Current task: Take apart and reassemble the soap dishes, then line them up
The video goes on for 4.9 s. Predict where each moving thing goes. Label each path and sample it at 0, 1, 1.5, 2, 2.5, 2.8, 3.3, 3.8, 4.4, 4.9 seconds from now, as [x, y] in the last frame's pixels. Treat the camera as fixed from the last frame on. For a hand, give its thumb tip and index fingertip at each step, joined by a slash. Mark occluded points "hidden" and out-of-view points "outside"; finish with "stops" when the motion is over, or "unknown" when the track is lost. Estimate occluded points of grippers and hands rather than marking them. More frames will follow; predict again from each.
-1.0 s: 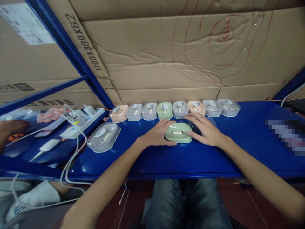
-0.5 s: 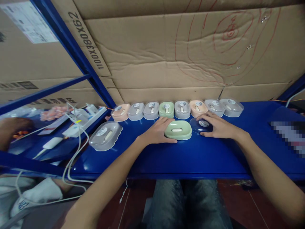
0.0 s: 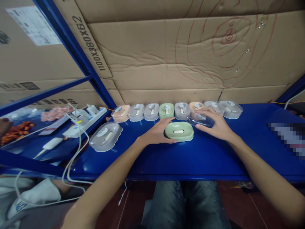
green soap dish base: [179, 132] [183, 133] [183, 134] [184, 135] [184, 136] [183, 134] [181, 132] [182, 134] [169, 136] [129, 137]
clear soap dish lid with sticker: [201, 118] [185, 129] [184, 130] [185, 131] [185, 132] [184, 130] [181, 129] [182, 131] [169, 134] [128, 135]
left hand: [178, 143]/[177, 118] [183, 144]/[180, 121] [183, 145]/[180, 120] [183, 147]/[180, 121] [183, 148]/[180, 121] [181, 146]/[180, 120] [180, 144]/[179, 120] [181, 144]/[181, 120] [170, 148]/[168, 130] [135, 142]/[128, 129]
right hand: [196, 125]/[194, 113] [182, 140]/[179, 126] [183, 141]/[178, 127] [184, 145]/[181, 123] [185, 146]/[181, 124] [183, 144]/[180, 122] [182, 142]/[179, 121] [182, 143]/[178, 122] [184, 147]/[182, 116] [184, 142]/[183, 117]

